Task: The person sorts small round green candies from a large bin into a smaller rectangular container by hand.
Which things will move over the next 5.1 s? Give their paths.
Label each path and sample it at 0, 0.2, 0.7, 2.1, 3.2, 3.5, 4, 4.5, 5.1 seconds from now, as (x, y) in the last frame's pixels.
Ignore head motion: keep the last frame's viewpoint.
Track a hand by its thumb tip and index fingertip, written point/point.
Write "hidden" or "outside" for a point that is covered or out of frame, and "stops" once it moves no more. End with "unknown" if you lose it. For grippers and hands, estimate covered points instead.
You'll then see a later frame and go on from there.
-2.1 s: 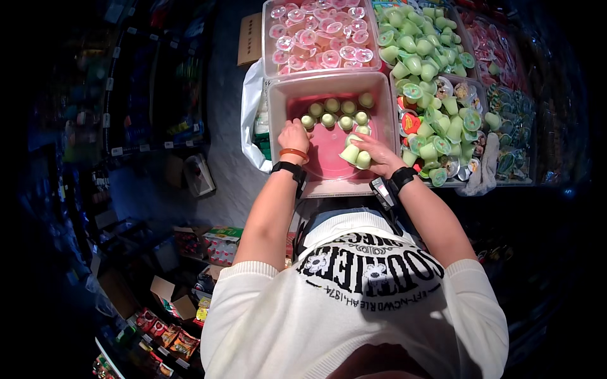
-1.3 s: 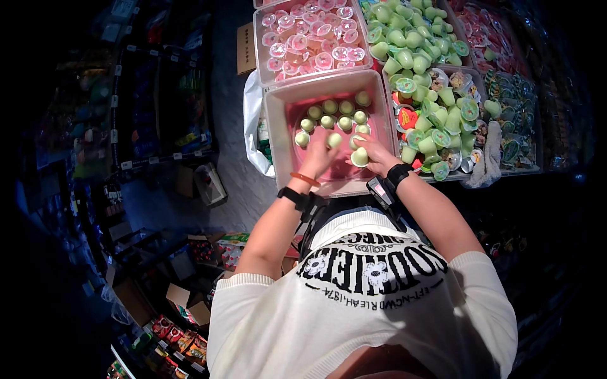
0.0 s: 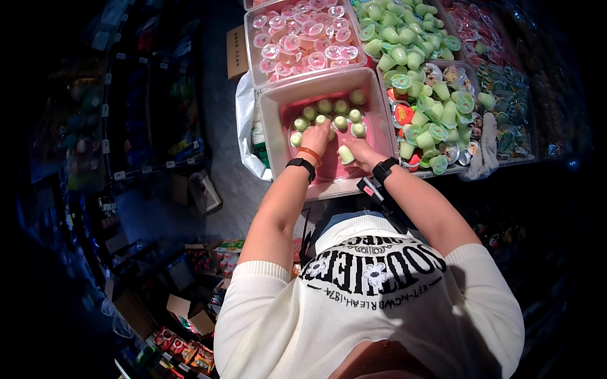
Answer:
green jelly cup: (346, 154) (340, 146) hidden (344, 134) stops
green jelly cup: hidden hidden hidden hidden (297, 137) (297, 137) hidden hidden (301, 153)
green jelly cup: hidden hidden hidden (429, 138) (348, 153) (331, 154) (321, 147) stops
left hand: (324, 131)/(325, 127) (323, 133)/(325, 127) (337, 143)/(336, 137) (407, 148)/(416, 130) (306, 148)/(303, 143) (299, 145)/(299, 146) (316, 153)/(313, 142) (315, 147)/(311, 145) (421, 126)/(429, 106)
right hand: (342, 139)/(339, 146) (349, 140)/(344, 141) (342, 153)/(337, 153) (426, 151)/(431, 127) (351, 158)/(350, 144) (334, 160)/(332, 145) (317, 156)/(320, 150) (331, 146)/(333, 148) (455, 133)/(454, 104)

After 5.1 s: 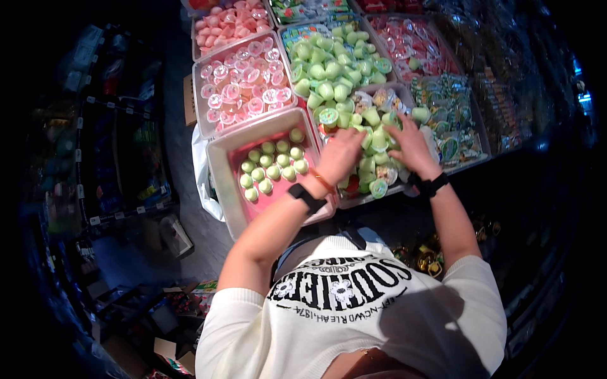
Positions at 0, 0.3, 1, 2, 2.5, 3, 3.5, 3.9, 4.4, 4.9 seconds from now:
green jelly cup: hidden hidden (278, 192) (287, 183) (307, 178) stops
green jelly cup: hidden hidden hidden (312, 198) (313, 202) (294, 195) (297, 179) (292, 184) stops
green jelly cup: hidden hidden hidden (321, 211) (325, 213) (312, 212) (308, 205) (300, 206) (295, 203) hidden
left hand: (355, 153)/(360, 134) (361, 149)/(365, 133) (276, 192)/(277, 183) (290, 190)/(283, 173) (304, 177)/(302, 170) (300, 204)/(297, 186) (301, 184)/(297, 175) (299, 201)/(299, 192) (296, 207)/(298, 195) (305, 190)/(308, 185)
right hand: (393, 153)/(387, 126) (388, 151)/(376, 127) (391, 140)/(377, 121) (305, 183)/(299, 193) (313, 189)/(306, 193) (299, 188)/(295, 199) (305, 197)/(301, 199) (299, 200)/(293, 203) (310, 193)/(305, 198) (365, 174)/(355, 174)

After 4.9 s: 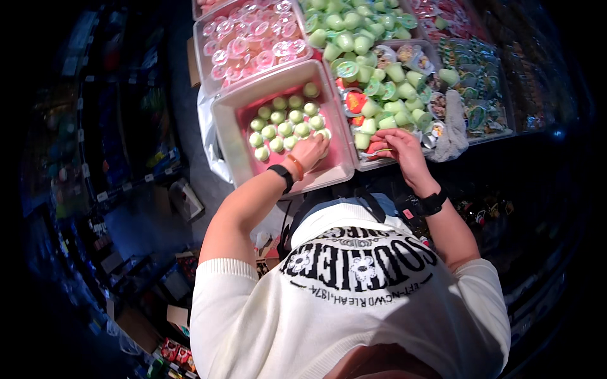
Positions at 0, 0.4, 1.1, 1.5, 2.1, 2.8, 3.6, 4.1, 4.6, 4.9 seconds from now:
green jelly cup: hidden hidden hidden hidden (307, 93) (306, 161) stops
handful of green jelly cups: hidden hidden hidden hidden hidden hidden (386, 84) (386, 81) (395, 72) (325, 128)
left hand: (319, 150)/(322, 144) (320, 149)/(319, 147) (335, 124)/(336, 115) (376, 112)/(378, 91) (314, 105)/(312, 88) (302, 162)/(305, 155) (374, 97)/(377, 79) (287, 160)/(291, 150) (295, 156)/(298, 146) (296, 117)/(306, 110)
right hand: (387, 135)/(375, 134) (427, 104)/(427, 95) (390, 91)/(390, 63) (389, 99)/(381, 67) (387, 97)/(381, 75) (382, 93)/(376, 77) (388, 100)/(380, 81) (394, 99)/(379, 79) (397, 87)/(390, 62) (330, 128)/(317, 106)

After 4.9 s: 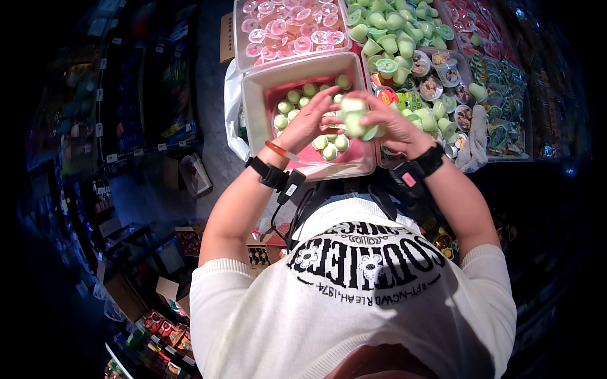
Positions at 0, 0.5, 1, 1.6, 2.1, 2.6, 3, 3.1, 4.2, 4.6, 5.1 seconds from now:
handful of green jelly cups: (358, 118) (329, 143) (349, 137) (337, 144) (346, 144) (343, 143) (334, 152) (339, 164) (343, 149) (326, 152) (315, 136)
left hand: (329, 103)/(339, 98) (319, 128)/(312, 118) (299, 147)/(298, 137) (316, 139)/(325, 125) (311, 163)/(313, 153) (327, 143)/(329, 131) (327, 156)/(326, 134) (326, 164)/(329, 144) (296, 155)/(291, 152) (327, 157)/(324, 142) (310, 139)/(308, 130)
right hand: (362, 119)/(352, 96) (329, 137)/(320, 131) (347, 125)/(339, 126) (335, 132)/(330, 137) (342, 128)/(330, 133) (344, 122)/(332, 138) (326, 142)/(324, 150) (320, 150)/(322, 157) (335, 144)/(329, 144) (327, 142)/(317, 148) (316, 145)/(321, 112)

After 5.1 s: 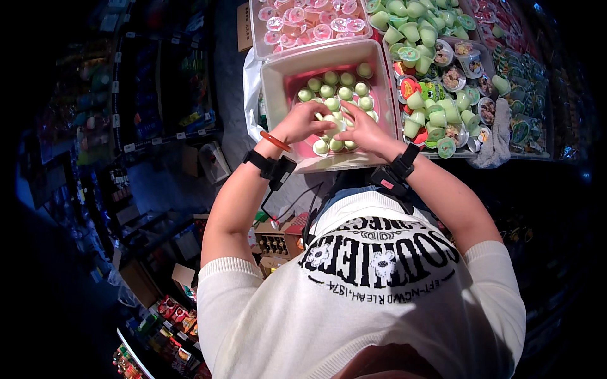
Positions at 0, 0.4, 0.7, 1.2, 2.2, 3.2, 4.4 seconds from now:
handful of green jelly cups: (336, 124) (312, 137) hidden hidden hidden hidden hidden
green jelly cup: hidden hidden hidden hidden hidden (441, 112) (419, 117)
green jelly cup: hidden hidden hidden hidden hidden (438, 131) (422, 145)
left hand: (330, 128)/(329, 118) (308, 133)/(309, 129) (309, 131)/(309, 121) (406, 132)/(408, 121) (355, 104)/(348, 95) (438, 124)/(439, 100) (357, 78)/(345, 73)
right hand: (337, 134)/(342, 100) (374, 124)/(367, 116) (449, 119)/(443, 112) (433, 142)/(434, 113) (429, 138)/(426, 118) (443, 110)/(453, 97) (428, 114)/(417, 103)

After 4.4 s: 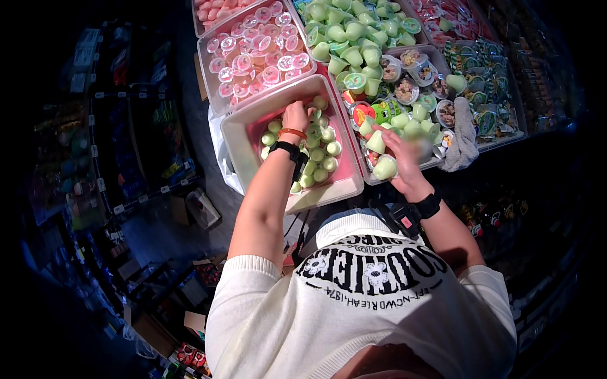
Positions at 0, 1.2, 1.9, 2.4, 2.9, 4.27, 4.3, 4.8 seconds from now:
green jelly cup: (377, 142) (321, 144) (299, 107) stops
green jelly cup: (385, 168) (345, 171) (351, 178) (338, 158) (331, 165) hidden hidden hidden
green jelly cup: hidden hidden hidden hidden hidden (367, 119) (357, 118) (277, 118)
left hand: (315, 110)/(303, 107) (325, 149)/(321, 128) (297, 110)/(285, 113) (318, 136)/(317, 123) (335, 177)/(332, 150) (366, 130)/(360, 113) (354, 130)/(347, 113) (278, 123)/(267, 118)
right hand: (385, 136)/(373, 127) (333, 141)/(326, 146) (340, 150)/(329, 154) (341, 139)/(327, 145) (334, 139)/(318, 146) (398, 143)/(393, 117) (398, 143)/(393, 118) (396, 144)/(391, 122)

